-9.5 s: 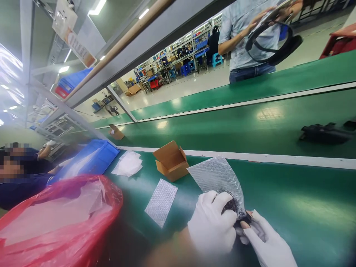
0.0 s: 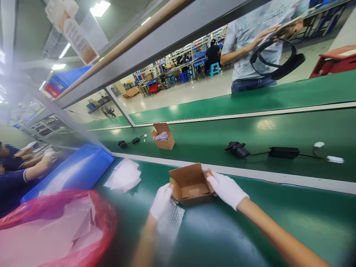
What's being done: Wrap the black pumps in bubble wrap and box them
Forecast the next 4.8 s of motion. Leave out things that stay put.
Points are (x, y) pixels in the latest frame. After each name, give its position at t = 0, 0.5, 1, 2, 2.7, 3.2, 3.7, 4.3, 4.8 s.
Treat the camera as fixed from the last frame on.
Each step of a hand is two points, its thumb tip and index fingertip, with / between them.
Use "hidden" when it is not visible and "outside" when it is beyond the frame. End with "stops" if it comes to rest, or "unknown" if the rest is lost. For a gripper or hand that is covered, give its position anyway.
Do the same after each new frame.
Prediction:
black pump with cable and adapter: (238, 150) (223, 147) (263, 195) (299, 263) (251, 248) (249, 264) (247, 262) outside outside
bubble wrap bag: (170, 226) (170, 226) (170, 226) (170, 226) (170, 226) (162, 228) (194, 242) (260, 224) (268, 221)
left hand: (175, 183)/(178, 190) (193, 202)/(197, 201) (253, 180)/(251, 177) outside/(251, 220) (233, 215)/(239, 218) (188, 225)/(185, 231) (201, 250)/(205, 251) outside outside
right hand: (208, 176)/(207, 183) (225, 153)/(230, 144) (268, 201)/(257, 186) (306, 222)/(298, 227) (247, 251)/(240, 226) (255, 237)/(245, 223) (254, 261)/(241, 236) (283, 266)/(269, 241) outside/(285, 236)

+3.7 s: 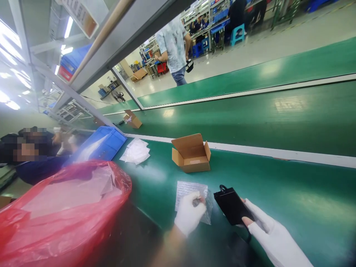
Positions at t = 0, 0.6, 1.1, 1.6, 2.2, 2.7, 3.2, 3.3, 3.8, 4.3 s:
black pump with cable and adapter: (236, 211) (283, 230) (285, 226) (257, 216) (243, 214) (248, 219) (249, 220) (250, 222) (256, 230) (256, 234)
bubble wrap bag: (194, 200) (255, 186) (264, 186) (258, 191) (241, 191) (251, 196) (241, 196) (241, 196) (251, 210) (254, 209)
left hand: (199, 206)/(202, 207) (250, 225)/(257, 227) (263, 227)/(270, 226) (253, 222)/(243, 204) (244, 218)/(233, 210) (241, 217)/(238, 219) (243, 218)/(244, 220) (244, 220)/(245, 226) (242, 231)/(241, 235) (255, 241)/(251, 235)
right hand: (244, 215)/(236, 198) (271, 221)/(263, 203) (271, 222)/(281, 202) (264, 229)/(264, 201) (250, 211)/(244, 211) (255, 224)/(249, 220) (251, 220)/(250, 211) (251, 219)/(247, 212) (259, 244)/(253, 248) (255, 235)/(254, 222)

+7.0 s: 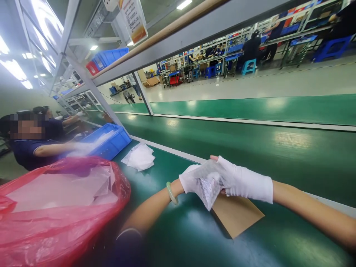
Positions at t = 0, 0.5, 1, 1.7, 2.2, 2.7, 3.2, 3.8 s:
black pump with cable and adapter: hidden (233, 203) (256, 202) (229, 195) (222, 189) (219, 186) (219, 183) (221, 181)
bubble wrap bag: hidden (226, 191) (262, 178) (219, 180) (213, 180) (214, 173) (220, 177) (221, 179)
small brown cardboard box: (235, 211) (235, 211) (235, 211) (224, 196) (224, 188) (221, 187) (225, 179) (226, 175)

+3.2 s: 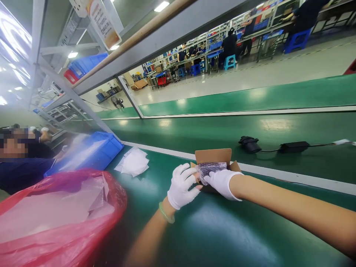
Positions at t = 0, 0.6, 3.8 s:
bubble wrap bag: (211, 171) (213, 172) (271, 131)
small brown cardboard box: (215, 172) (217, 168) (273, 135)
left hand: (202, 188)/(201, 179) (213, 188)/(206, 179) (238, 209)/(232, 205)
right hand: (210, 188)/(206, 179) (221, 168)/(215, 163) unknown

